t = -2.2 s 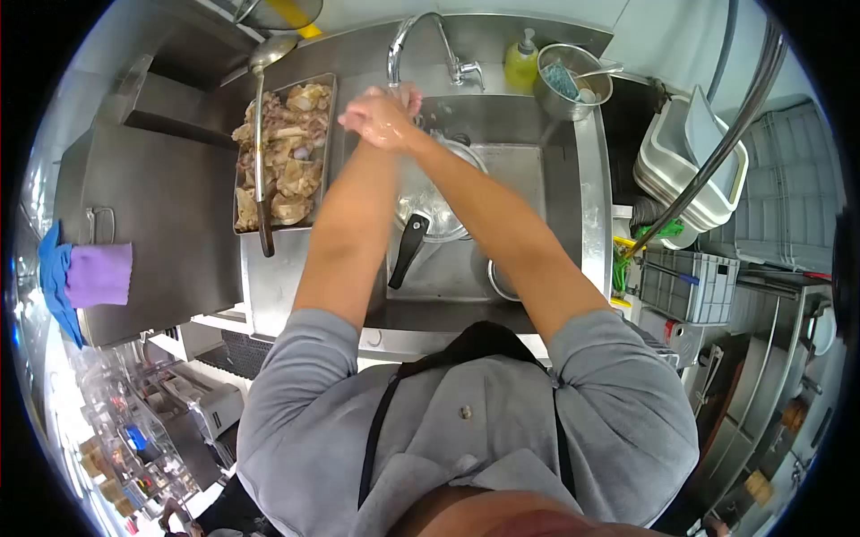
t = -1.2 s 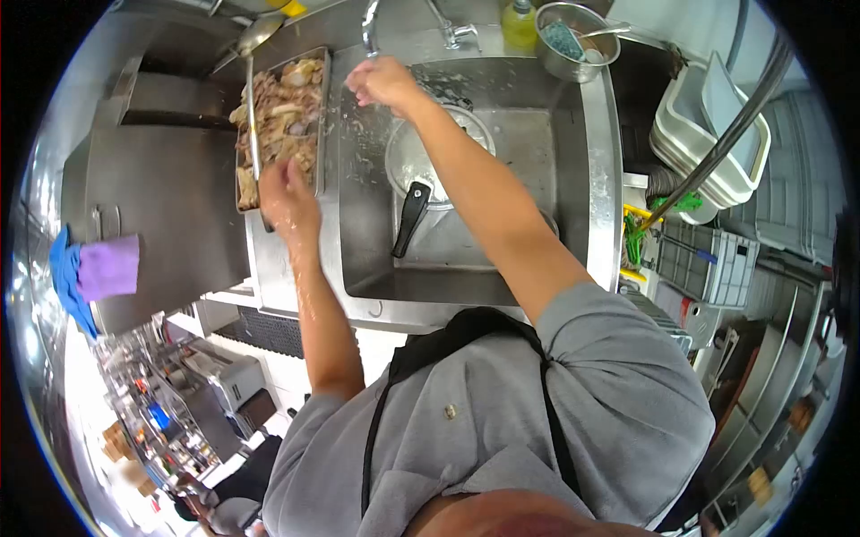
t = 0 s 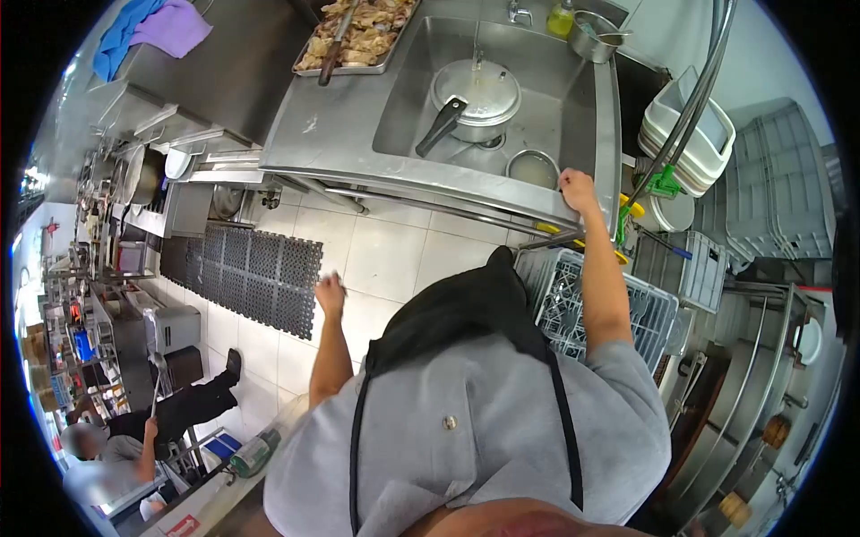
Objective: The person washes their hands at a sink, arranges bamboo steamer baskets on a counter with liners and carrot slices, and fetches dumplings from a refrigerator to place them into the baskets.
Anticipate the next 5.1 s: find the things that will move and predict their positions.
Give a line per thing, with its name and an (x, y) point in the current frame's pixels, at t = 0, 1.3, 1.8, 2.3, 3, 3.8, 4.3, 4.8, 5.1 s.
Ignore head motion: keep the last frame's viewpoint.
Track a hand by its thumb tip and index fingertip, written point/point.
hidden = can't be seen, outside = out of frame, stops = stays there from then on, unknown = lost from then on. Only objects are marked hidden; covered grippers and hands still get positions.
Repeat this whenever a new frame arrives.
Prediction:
left hand: (334, 271)/(340, 283) (423, 21)/(428, 28) (466, 0)/(483, 3) (492, 7)/(492, 5) (466, 1)/(471, 10) (416, 71)/(406, 82) (320, 294)/(316, 296) (247, 320)/(248, 321) (227, 342)/(231, 344)
right hand: (557, 179)/(558, 180) outside outside (479, 28)/(481, 32) (480, 4)/(472, 3) (521, 27)/(532, 30) (512, 50)/(516, 46) (218, 174)/(219, 169) (157, 158)/(154, 147)

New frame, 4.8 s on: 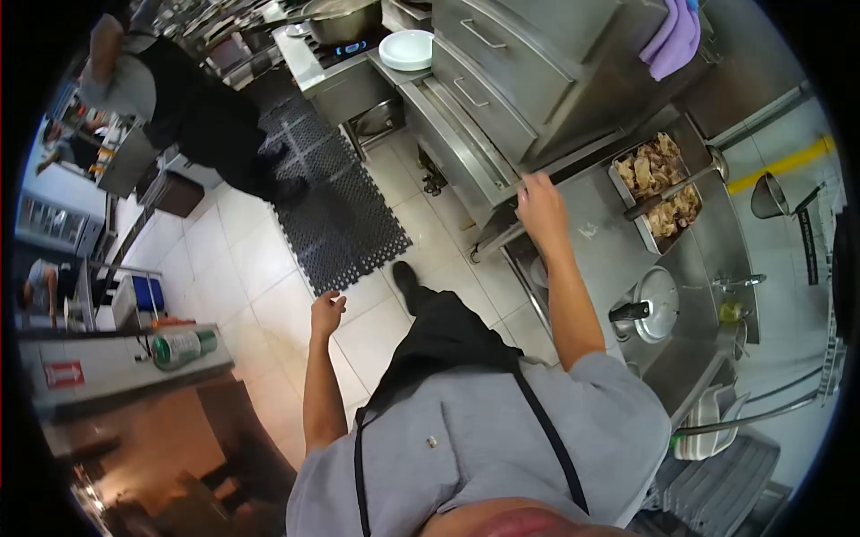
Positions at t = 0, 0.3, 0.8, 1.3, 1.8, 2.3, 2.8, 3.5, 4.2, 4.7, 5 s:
steel steamer drawer: (490, 38) (490, 38) (441, 43) (356, 82) stops
white plate: (407, 48) (407, 48) (407, 48) (407, 48) (407, 48) (407, 48) (407, 48) (423, 57) (391, 46) (341, 15) (335, 15)
left hand: (343, 297)/(339, 295) (277, 270)/(276, 272) (238, 240)/(237, 242) (265, 168)/(270, 169) (264, 186)/(267, 191) (268, 199)/(271, 204) (323, 117)/(326, 117) (399, 54)/(394, 57) (372, 38)/(372, 40) (311, 9)/(319, 4) outside
right hand: (522, 189)/(525, 182) (459, 54)/(468, 39) (424, 50)/(431, 52) (274, 109)/(282, 105) (374, 75)/(362, 66) (359, 51)/(367, 52) (520, 144)/(527, 159) (389, 108)/(405, 121) (362, 92)/(367, 73) (421, 78)/(434, 84) (421, 91)/(426, 104)

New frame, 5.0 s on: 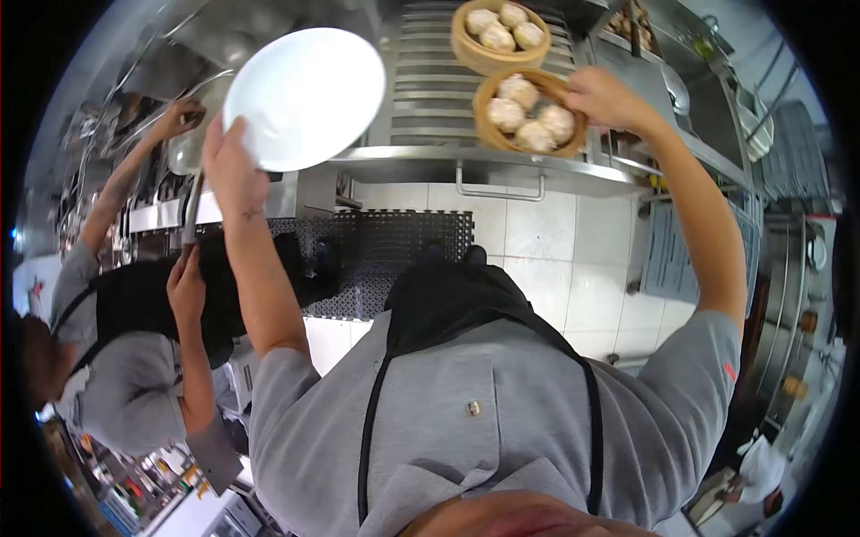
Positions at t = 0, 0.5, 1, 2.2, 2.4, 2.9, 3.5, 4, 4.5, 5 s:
steel steamer drawer: (490, 141) (490, 141) (490, 141) (490, 141) (490, 141) (490, 141) (509, 112) (501, 5) (501, 5) hidden
white plate: (305, 99) (380, 93) (326, 163) (302, 290) (294, 306) (297, 324) (312, 304) (309, 331) (271, 452) (254, 504)
bamboo basket of dumplings: (529, 114) (476, 30) (295, 149) (309, 249) (309, 263) (322, 307) (324, 284) (321, 319) (292, 429) hidden
bamboo basket of dumplings: (500, 35) (500, 36) (500, 36) (522, 27) (469, 30) (317, 269) (301, 280) (299, 328) (295, 430) (273, 494)
left hand: (240, 118)/(237, 104) (297, 77)/(315, 67) (242, 186)/(245, 158) (252, 286)/(253, 260) (250, 287)/(256, 268) (264, 297)/(273, 279) (264, 309)/(258, 280) (271, 344)/(268, 318) (280, 466)/(271, 451) (278, 514)/(272, 505)
right hand: (567, 97)/(581, 106) outside/(561, 15) (552, 31)/(569, 45) (559, 28)/(566, 40) (519, 13)/(521, 27) (305, 287)/(315, 268) (484, 171)/(479, 172) (389, 154)/(384, 142) (250, 413)/(249, 392) (244, 495)/(244, 490)

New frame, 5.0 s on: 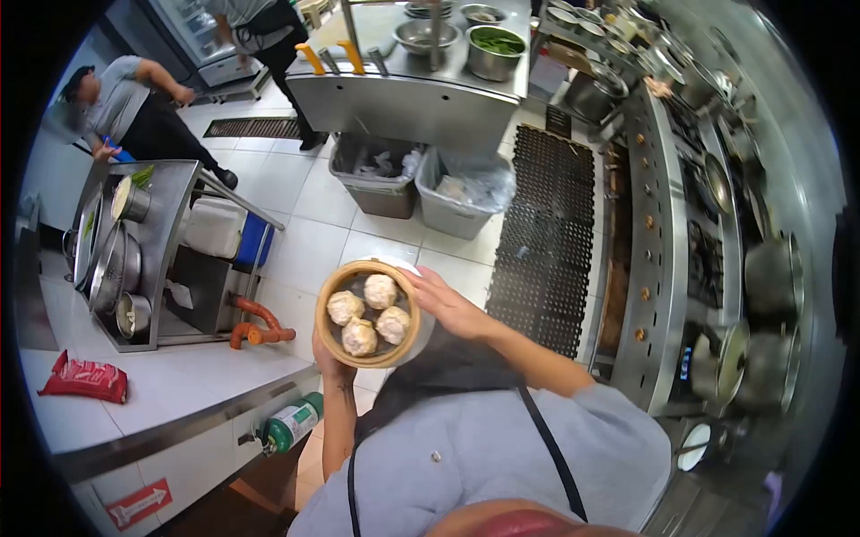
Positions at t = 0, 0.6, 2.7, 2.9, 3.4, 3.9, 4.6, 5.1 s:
white plate: (386, 311) (240, 147) hidden hidden hidden hidden hidden hidden
bamboo basket of dumplings: (367, 313) (228, 137) hidden hidden hidden hidden hidden hidden
stained cloth rag: hidden hidden outside (375, 0) (382, 5) stops
left hand: (325, 317)/(337, 297) (202, 155)/(215, 146) (248, 27)/(255, 28) outside outside outside outside outside
right hand: (414, 296)/(401, 271) (246, 106)/(253, 108) outside outside outside outside outside outside

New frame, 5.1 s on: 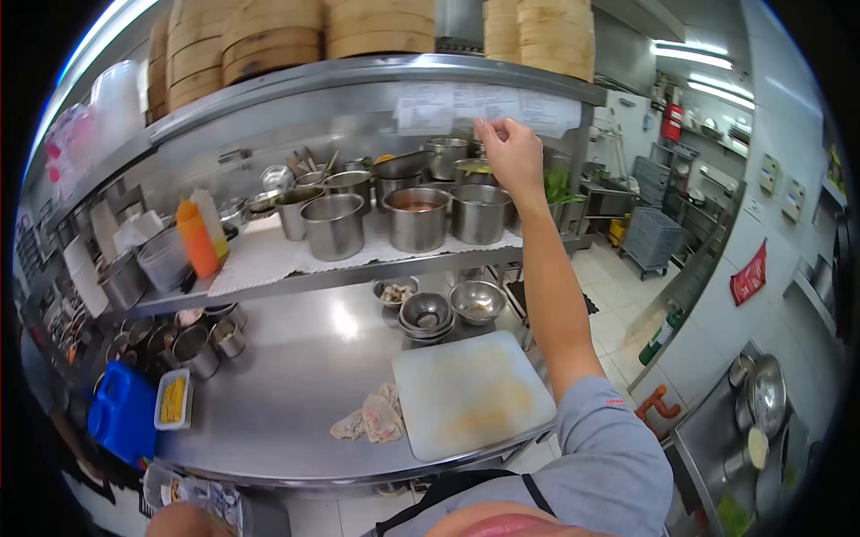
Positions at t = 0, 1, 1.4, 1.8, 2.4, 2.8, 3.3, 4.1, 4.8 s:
small empty bamboo basket: hidden hidden hidden (374, 356) (259, 407) (237, 394) stops
small empty bamboo basket: hidden hidden hidden (381, 394) (296, 373) (306, 357) (261, 361) (279, 369) (279, 369)
small empty bamboo basket: hidden hidden hidden hidden hidden hidden (546, 151) (284, 398) (267, 415)
left hand: outside (423, 525)/(410, 483) unknown
right hand: (472, 122)/(484, 134) (530, 22)/outside (540, 24)/outside (398, 393)/(409, 318) (312, 380)/(305, 363) (549, 25)/(575, 2) (594, 173)/(565, 143) (225, 27)/(240, 10) (311, 419)/(311, 410)

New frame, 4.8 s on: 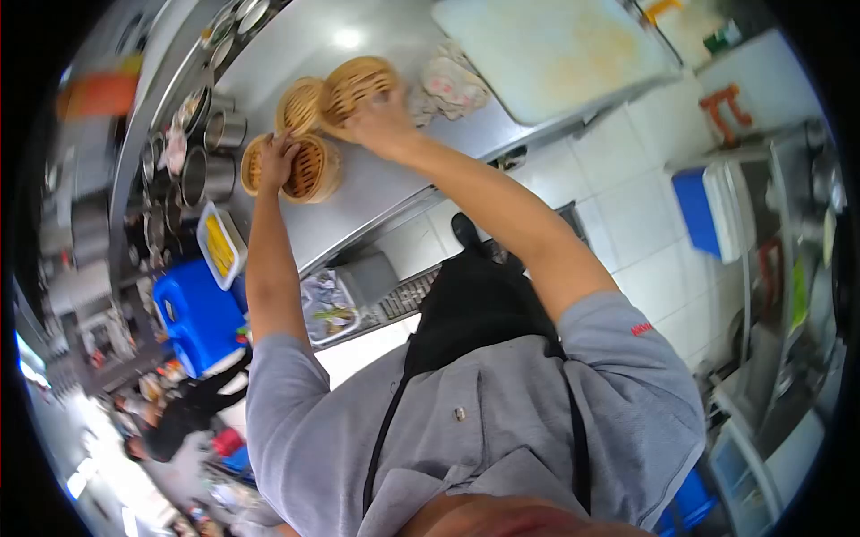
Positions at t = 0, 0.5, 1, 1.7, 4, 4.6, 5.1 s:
larger bamboo basket: (360, 97) hidden hidden (348, 111) stops
small white dish: hidden (569, 93) (556, 78) (501, 213) (240, 151) (278, 129) (260, 127)
dark steamer liners: hidden hidden hidden hidden hidden (76, 151) (211, 198)
left hand: (297, 145)/(287, 130) (460, 184)/(455, 151) (459, 179)/(452, 135) (459, 171)/(454, 136) (99, 145)/(102, 137) (70, 150)/(67, 153) (202, 202)/(208, 204)
right hand: (361, 131)/(355, 120) (523, 218)/(523, 217) (527, 78)/(531, 81) (517, 205)/(519, 203) (267, 139)/(247, 127) (263, 122)/(257, 102) (211, 198)/(210, 176)

